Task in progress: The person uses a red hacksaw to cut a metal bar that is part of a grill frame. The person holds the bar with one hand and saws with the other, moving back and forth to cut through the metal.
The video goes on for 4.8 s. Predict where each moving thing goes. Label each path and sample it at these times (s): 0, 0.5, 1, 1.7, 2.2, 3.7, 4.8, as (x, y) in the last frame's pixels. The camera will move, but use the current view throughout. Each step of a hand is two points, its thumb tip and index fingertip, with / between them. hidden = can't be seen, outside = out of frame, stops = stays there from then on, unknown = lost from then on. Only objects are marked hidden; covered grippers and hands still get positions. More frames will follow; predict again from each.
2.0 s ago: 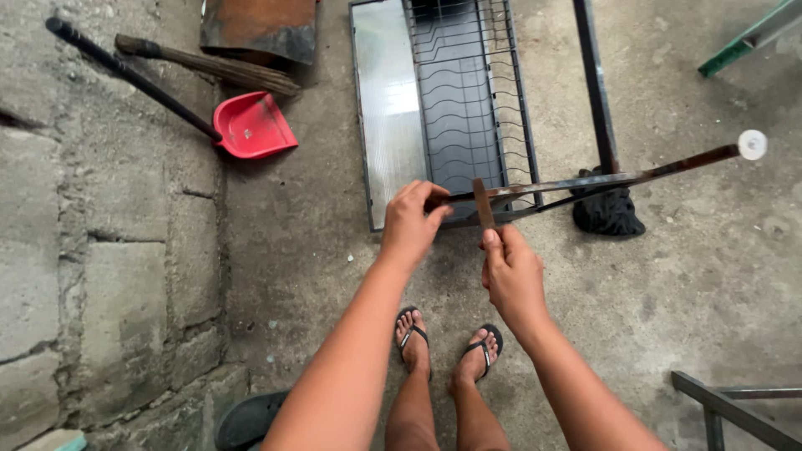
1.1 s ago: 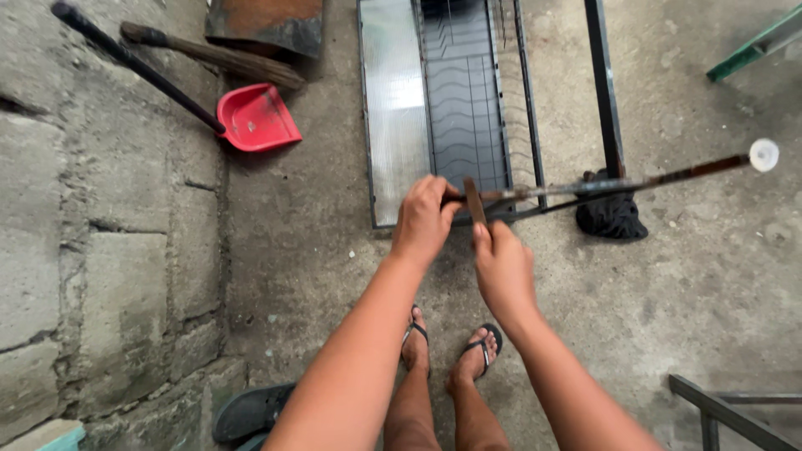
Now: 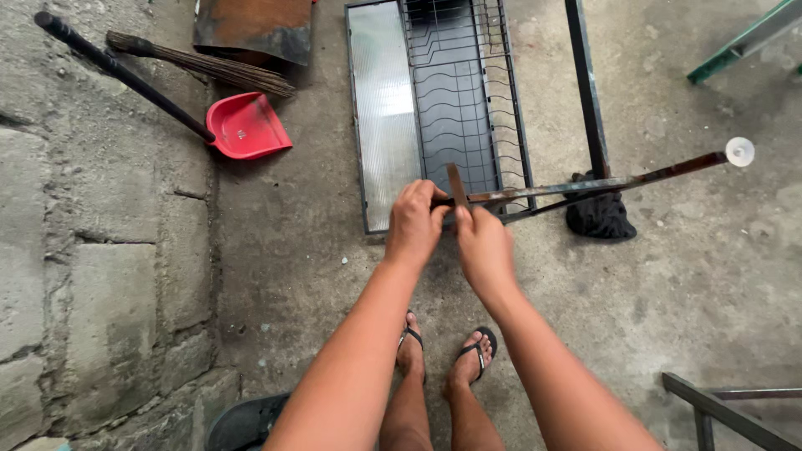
black metal rack frame with rusty legs: (460, 127) (468, 117) (465, 119) (464, 120) (461, 112) (323, 14) (323, 14)
rusty flat metal file: (460, 198) (505, 242) (471, 214) (458, 203) (509, 207) (556, 153) outside
left hand: (448, 206)/(441, 200) (455, 214)/(446, 192) (450, 205)/(443, 199) (447, 207)/(440, 199) (452, 207)/(444, 198) (489, 224)/(466, 230) (376, 177)/(368, 186)
right hand: (464, 215)/(469, 233) (507, 267)/(502, 284) (475, 230)/(475, 249) (464, 222)/(467, 240) (506, 215)/(501, 237) (576, 171)/(571, 182) outside

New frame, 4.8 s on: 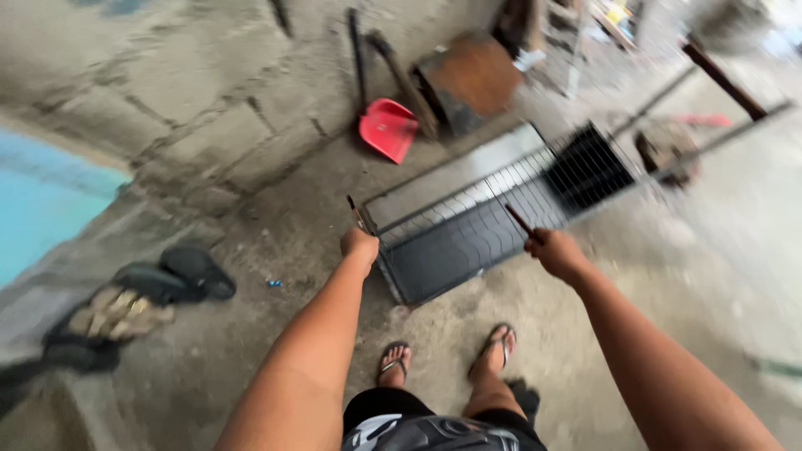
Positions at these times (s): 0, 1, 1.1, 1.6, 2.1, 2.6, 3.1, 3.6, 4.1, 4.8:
rusty flat metal file: (523, 223) (587, 89) (587, 83) (549, 76) (539, 83) outside outside outside outside outside
red hacksaw: (692, 120) (692, 120) (692, 120) (692, 120) (692, 120) (692, 120) (692, 120) (692, 120) (664, 21) outside
left hand: (373, 241)/(367, 240) (496, 114)/(493, 116) (511, 104)/(508, 107) (458, 133)/(450, 147) (488, 114)/(485, 120) outside outside outside outside outside
right hand: (530, 243)/(530, 246) (587, 117)/(587, 125) (588, 109)/(586, 114) (551, 94)/(550, 97) (539, 96)/(539, 99) outside outside outside (700, 11)/(689, 4) outside

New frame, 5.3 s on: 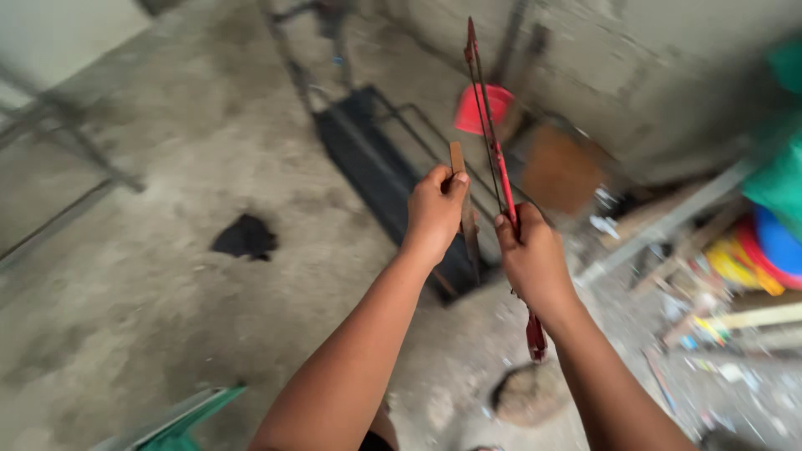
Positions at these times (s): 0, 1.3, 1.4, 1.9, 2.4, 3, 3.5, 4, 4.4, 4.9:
rusty flat metal file: (464, 198) (62, 96) (45, 93) (61, 113) (79, 134) outside hidden hidden hidden hidden
red hacksaw: (505, 188) (77, 56) (65, 57) (53, 77) (60, 96) (71, 120) (113, 103) (212, 73) (262, 84) (301, 96)
left hand: (466, 176)/(466, 187) outside/(6, 68) outside (15, 113)/(24, 120) (63, 149)/(69, 149) (10, 73)/(34, 81) (63, 62)/(83, 70) (189, 28)/(195, 37) (264, 46)/(259, 53) (316, 61)/(316, 66)
right hand: (499, 214)/(508, 224) (69, 43)/(83, 40) (60, 42)/(73, 36) (45, 46)/(51, 41) (43, 51)/(45, 50) (40, 61)/(41, 68) (56, 27)/(65, 52) (132, 30)/(146, 43) (190, 49)/(201, 58) (233, 52)/(244, 63)

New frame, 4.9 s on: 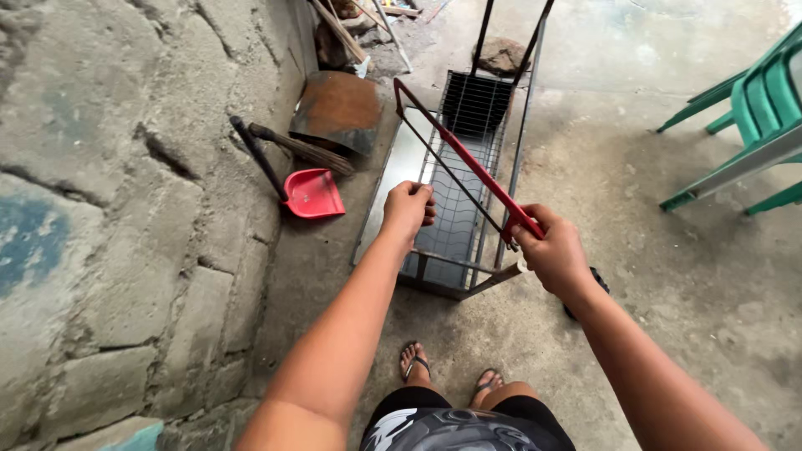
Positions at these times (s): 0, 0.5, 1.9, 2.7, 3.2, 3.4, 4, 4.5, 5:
black metal rack frame with rusty legs: (456, 194) (456, 194) (456, 194) (456, 194) (456, 194) (497, 103) (498, 106) (499, 109) (495, 114)
red hacksaw: (481, 175) (531, 109) (496, 62) (453, 48) (432, 101) (429, 121) (431, 132) stops
left hand: (429, 188)/(430, 195) (483, 138)/(484, 143) (516, 87)/(515, 106) (528, 94)/(525, 112) (443, 155)/(439, 160) (427, 182)/(437, 188) (433, 200)/(441, 202) stops
right hand: (514, 231)/(512, 218) (570, 158)/(568, 147) (529, 41)/(515, 43) (501, 25)/(487, 29) (468, 67)/(454, 75) (459, 83)/(447, 90) (459, 88)/(448, 94) (458, 95)/(448, 100) (461, 89)/(453, 94)

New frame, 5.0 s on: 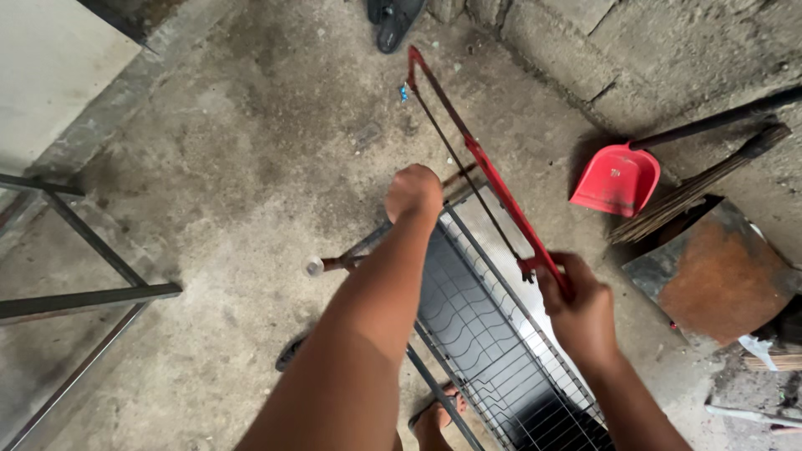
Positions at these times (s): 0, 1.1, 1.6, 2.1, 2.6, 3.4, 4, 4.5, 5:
red hacksaw: (497, 188) (482, 170) (489, 186) (503, 168) (451, 123) (494, 139) (465, 130) (478, 113) (438, 118)
left hand: (418, 177)/(420, 191) (422, 174)/(421, 201) (425, 189)/(426, 194) (424, 192)/(427, 195) (423, 179)/(424, 194) (423, 187)/(425, 190) (420, 192)/(424, 196) (421, 181)/(423, 195) (422, 188)/(425, 195)
right hand: (544, 274)/(546, 262) (524, 249)/(529, 240) (529, 268)/(532, 258) (542, 267)/(543, 261) (483, 181)/(487, 180) (527, 227)/(524, 228) (487, 189)/(492, 190) (516, 190)/(516, 189) (477, 167)/(480, 164)

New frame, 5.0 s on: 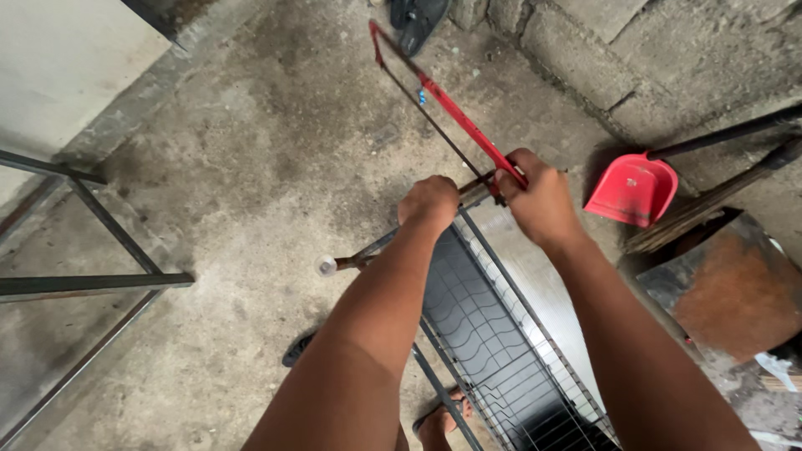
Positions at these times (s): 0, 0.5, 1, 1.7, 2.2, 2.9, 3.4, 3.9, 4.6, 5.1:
red hacksaw: (464, 123) (508, 149) (475, 121) (475, 114) (510, 174) (476, 118) (478, 109) (487, 124) (494, 114) (511, 159)
right hand: (501, 172)/(504, 169) (556, 240)/(553, 236) (511, 182)/(514, 178) (517, 177)/(521, 175) (550, 263)/(548, 249) (510, 177)/(512, 177) (510, 161)/(510, 161) (514, 182)/(515, 184) (532, 179)/(530, 178) (547, 247)/(544, 243)

